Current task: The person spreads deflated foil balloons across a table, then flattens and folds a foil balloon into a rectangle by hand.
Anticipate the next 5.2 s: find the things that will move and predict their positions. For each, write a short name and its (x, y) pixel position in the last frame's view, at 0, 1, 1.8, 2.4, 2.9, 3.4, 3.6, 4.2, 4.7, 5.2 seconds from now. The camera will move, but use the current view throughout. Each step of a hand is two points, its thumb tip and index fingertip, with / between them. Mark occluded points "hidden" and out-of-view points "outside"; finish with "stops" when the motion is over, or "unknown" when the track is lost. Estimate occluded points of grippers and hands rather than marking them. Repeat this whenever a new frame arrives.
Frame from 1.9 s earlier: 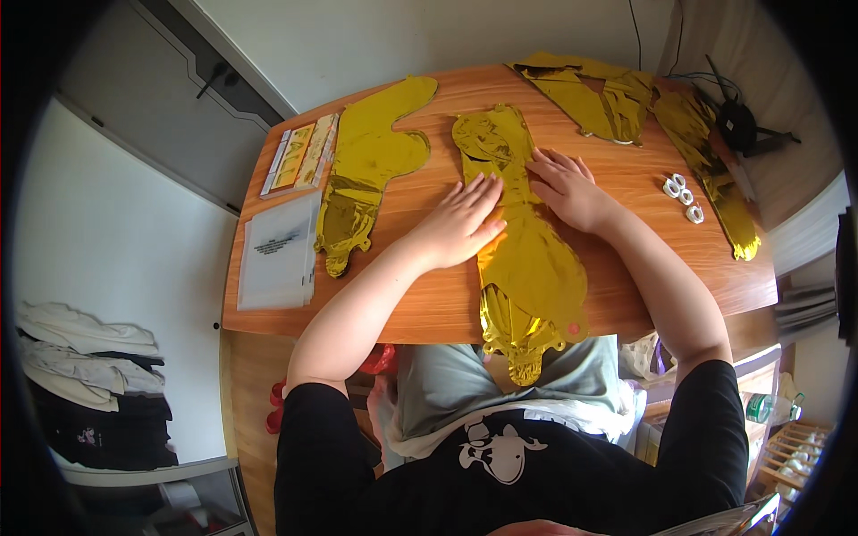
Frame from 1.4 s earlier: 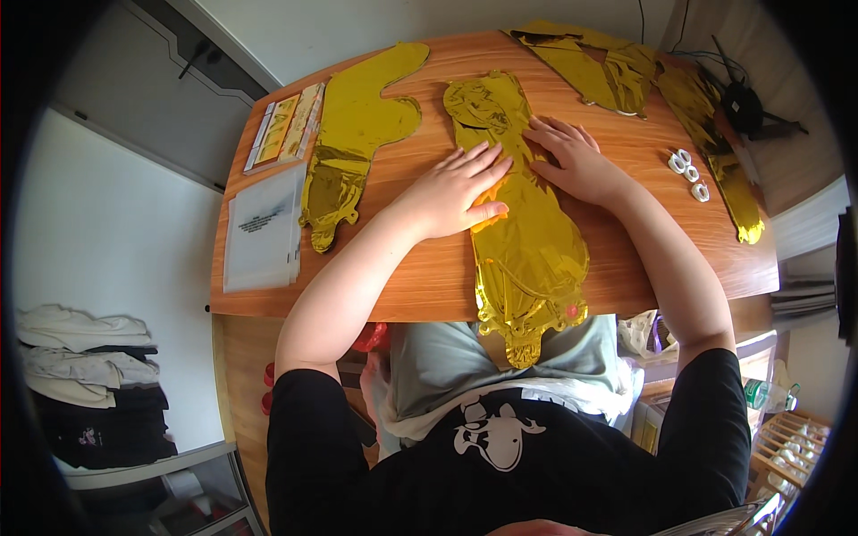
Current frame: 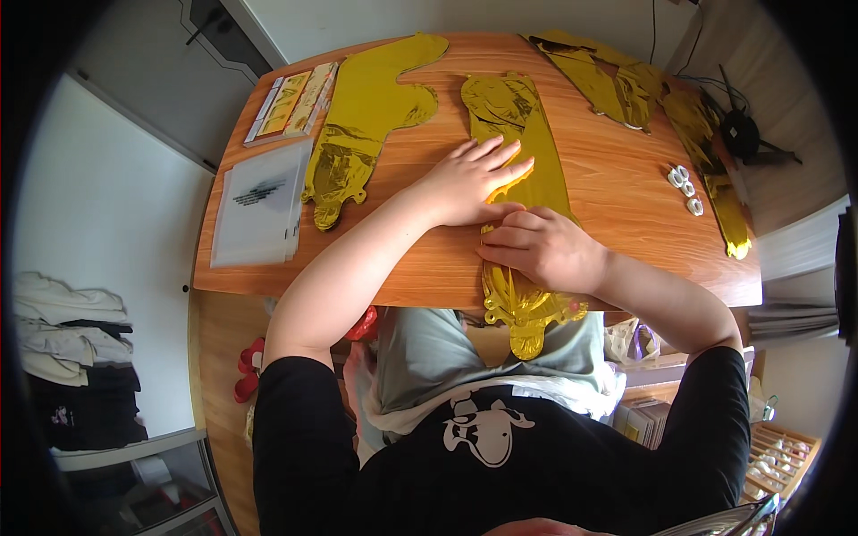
left hand: (507, 206)/(531, 160) (473, 172)/(475, 133) (500, 193)/(512, 147) (511, 230)/(522, 174) (520, 237)/(532, 182) (522, 240)/(539, 181) (524, 242)/(543, 181) (521, 240)/(539, 181) (527, 247)/(539, 180) (524, 258)/(538, 181)
right hand: (512, 264)/(487, 250) (512, 285)/(480, 251) (513, 294)/(479, 257) (561, 171)/(558, 158) (555, 176)/(553, 158) (571, 227)/(584, 216) (598, 255)/(585, 236) (548, 256)/(528, 240) (546, 268)/(543, 248) (553, 259)/(548, 233)

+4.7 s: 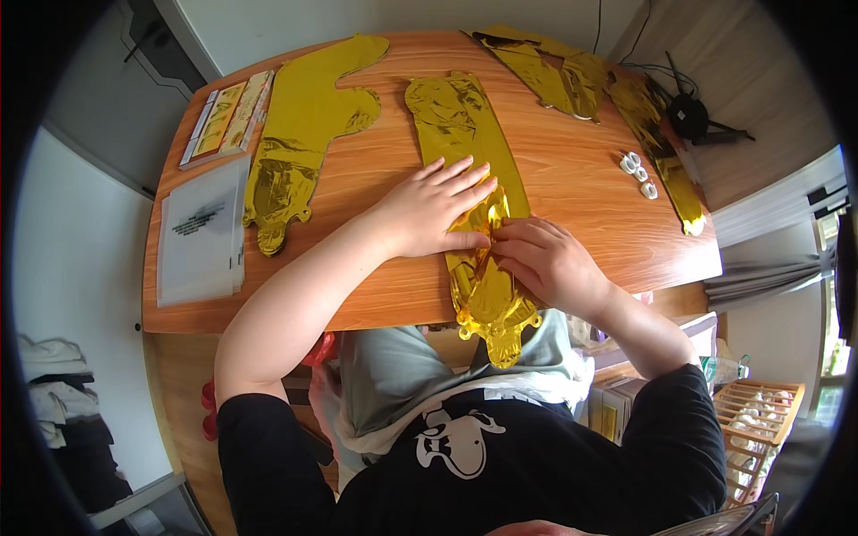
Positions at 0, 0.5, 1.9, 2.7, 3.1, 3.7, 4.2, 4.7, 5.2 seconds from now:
gold foil balloon: (483, 214) (482, 214) (482, 220) (483, 242) (480, 249) stops
left hand: (484, 248)/(490, 178) (481, 259)/(489, 179) (477, 258)/(494, 181) (470, 284)/(493, 208) (467, 289)/(491, 213) (465, 298)/(485, 190) (440, 310)/(491, 276) unknown
right hand: (507, 268)/(501, 248) (513, 258)/(505, 232) (538, 240)/(521, 221) (543, 314)/(524, 268) (541, 311)/(518, 277) (526, 317)/(493, 294) (525, 330)/(499, 312) (533, 302)/(512, 256) (535, 308)/(510, 288)

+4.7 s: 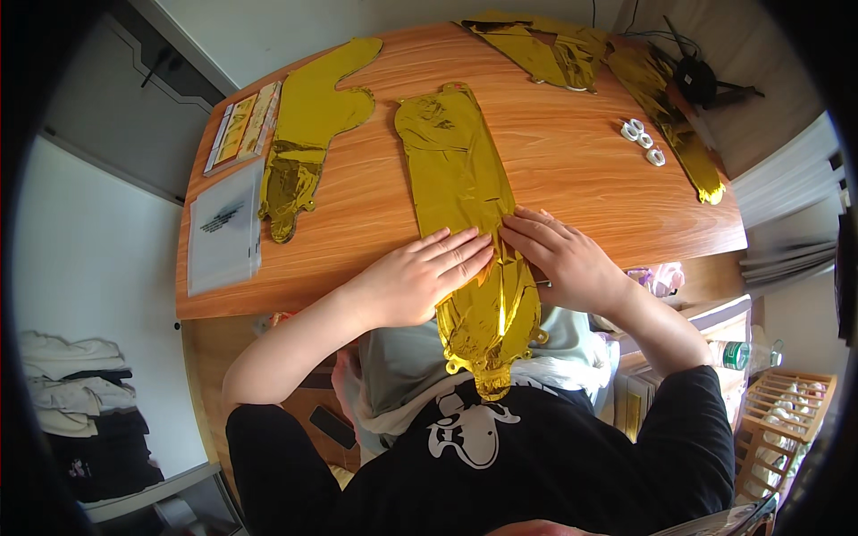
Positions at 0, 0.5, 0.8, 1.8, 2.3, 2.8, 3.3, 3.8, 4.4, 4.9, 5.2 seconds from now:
gold foil balloon: (469, 228) (471, 227) (472, 228) (471, 211) (474, 238) (474, 238) (469, 185) (464, 184) (475, 245) (476, 244) (473, 216)
right hand: (534, 277)/(506, 229) (536, 283)/(504, 261) (533, 286)/(504, 269) (518, 280)/(497, 259) (528, 300)/(505, 278) (518, 304)/(495, 285) (508, 245)/(504, 235) (506, 243)/(505, 224) (519, 300)/(501, 289) (522, 293)/(505, 281) (514, 283)/(502, 261)

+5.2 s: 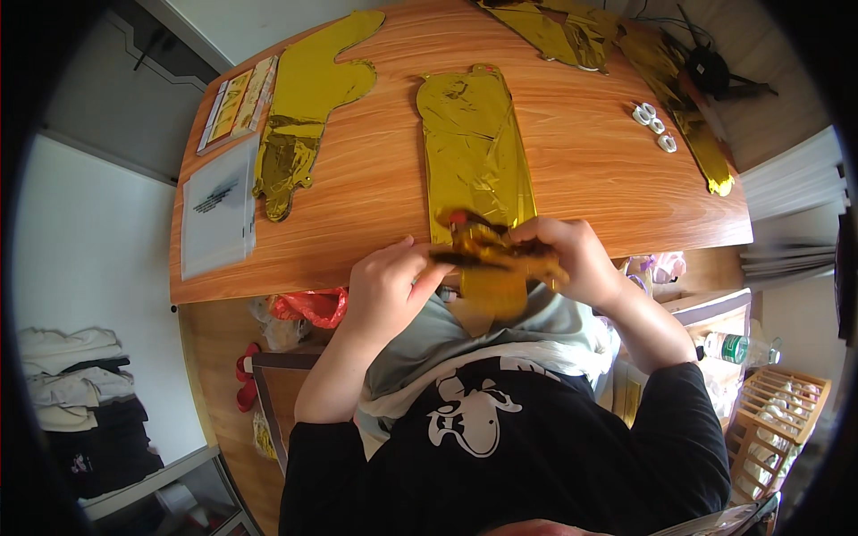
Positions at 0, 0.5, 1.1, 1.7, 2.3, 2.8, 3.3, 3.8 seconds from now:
gold foil balloon: (480, 194) (471, 165) (471, 164) (473, 164) (474, 163) (473, 166) (479, 185) (483, 191)
left hand: (440, 269)/(435, 254) (441, 250)/(411, 189) (471, 292)/(469, 257) (501, 296)/(487, 254) (497, 294)/(486, 254) (473, 294)/(477, 264) (444, 301)/(456, 295) (449, 295)/(455, 225)
right hand: (522, 266)/(510, 242) (505, 222)/(512, 196) (504, 223)/(517, 195) (537, 240)/(539, 189) (544, 246)/(547, 224) (541, 270)/(541, 247) (553, 280)/(548, 272) (550, 278)/(545, 241)

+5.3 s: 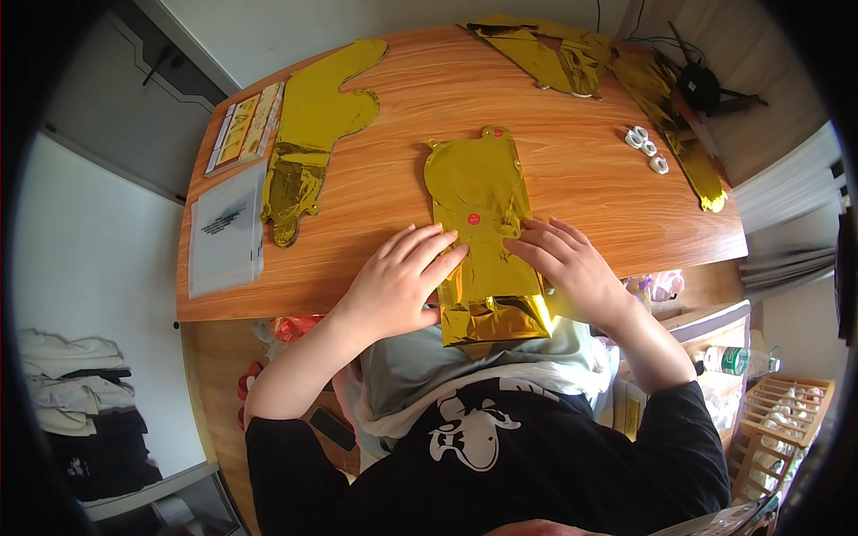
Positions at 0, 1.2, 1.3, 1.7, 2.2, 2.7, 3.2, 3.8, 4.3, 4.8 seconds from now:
gold foil balloon: (484, 239) (484, 199) (484, 199) (485, 191) (489, 194) (491, 199) (491, 199) (487, 201) stops
left hand: (440, 302)/(464, 248) (449, 260)/(441, 249) (443, 255)/(432, 251) (440, 234)/(424, 200) (463, 216)/(473, 170) (484, 231)/(498, 175) (480, 245)/(498, 176) (482, 248)/(490, 181) (446, 261)/(467, 181) (450, 249)/(461, 158)
right hand: (543, 279)/(511, 240) (531, 248)/(531, 233) (526, 239)/(528, 228) (521, 222)/(542, 165) (518, 219)/(538, 160) (533, 226)/(555, 170) (542, 238)/(548, 197) (500, 239)/(491, 166) (517, 256)/(495, 166) unknown

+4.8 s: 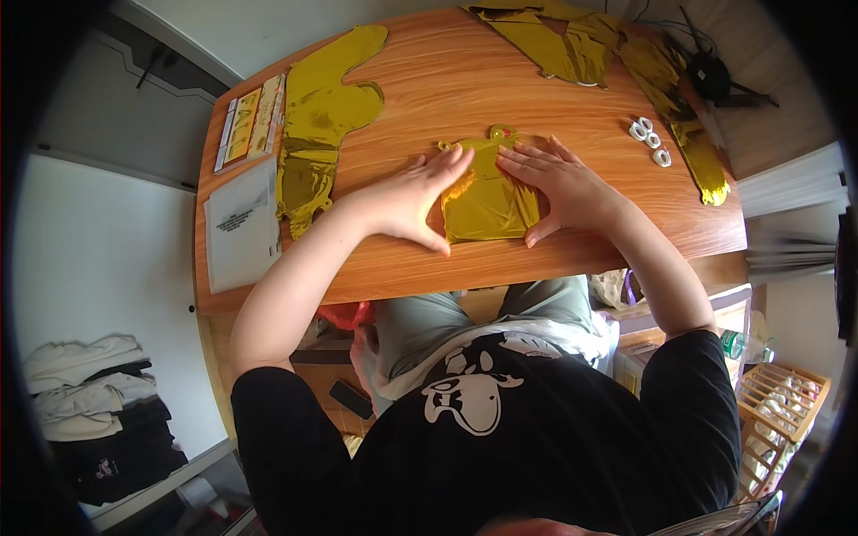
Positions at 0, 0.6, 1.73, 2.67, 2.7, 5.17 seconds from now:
left hand: (459, 241)/(467, 151) (510, 219)/(495, 158) (507, 224)/(504, 171) (498, 219)/(499, 169) (499, 220)/(498, 170) (517, 224)/(511, 167)

